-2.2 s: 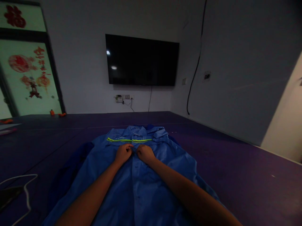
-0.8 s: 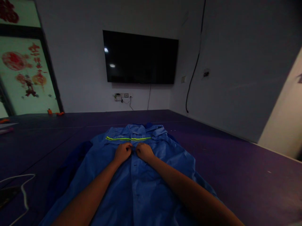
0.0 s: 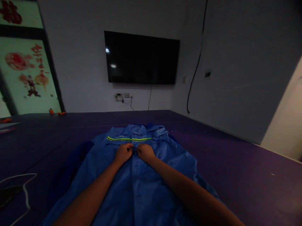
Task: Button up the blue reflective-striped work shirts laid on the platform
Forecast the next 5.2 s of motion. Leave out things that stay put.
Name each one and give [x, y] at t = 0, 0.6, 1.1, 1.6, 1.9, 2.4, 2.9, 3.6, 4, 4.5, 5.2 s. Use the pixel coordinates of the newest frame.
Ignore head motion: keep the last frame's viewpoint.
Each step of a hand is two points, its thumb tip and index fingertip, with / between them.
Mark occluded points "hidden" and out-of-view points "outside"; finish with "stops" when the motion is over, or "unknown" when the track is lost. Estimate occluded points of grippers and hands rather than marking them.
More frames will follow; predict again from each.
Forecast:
left hand: [130, 150]/[135, 147] [131, 151]/[135, 148] [131, 151]/[136, 148] [131, 150]/[136, 147] [131, 150]/[135, 147] [132, 153]/[136, 151] [132, 167]/[133, 158] [134, 170]/[138, 168] [134, 173]/[138, 173] [136, 169]/[137, 170] [135, 165]/[135, 167]
right hand: [139, 151]/[136, 153] [139, 151]/[136, 153] [139, 152]/[136, 153] [139, 152]/[136, 153] [139, 152]/[135, 152] [139, 153]/[134, 154] [136, 171]/[134, 160] [138, 166]/[138, 168] [134, 169]/[140, 173] [142, 165]/[139, 168] [141, 166]/[138, 166]

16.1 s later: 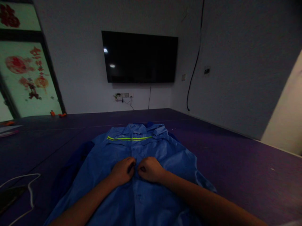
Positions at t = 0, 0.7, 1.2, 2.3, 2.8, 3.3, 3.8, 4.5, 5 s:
left hand: [133, 169]/[134, 169] [135, 169]/[134, 169] [134, 170]/[134, 169] [133, 170]/[135, 168] [137, 172]/[135, 168] [135, 171]/[135, 168] [137, 171]/[135, 168] [138, 168]/[136, 169] [129, 177]/[131, 178]
right hand: [140, 172]/[138, 173] [141, 171]/[139, 173] [140, 171]/[139, 172] [138, 166]/[137, 167] [138, 166]/[137, 167] [137, 166]/[138, 168] [139, 166]/[137, 168] [140, 168]/[137, 166] [140, 186]/[138, 171]

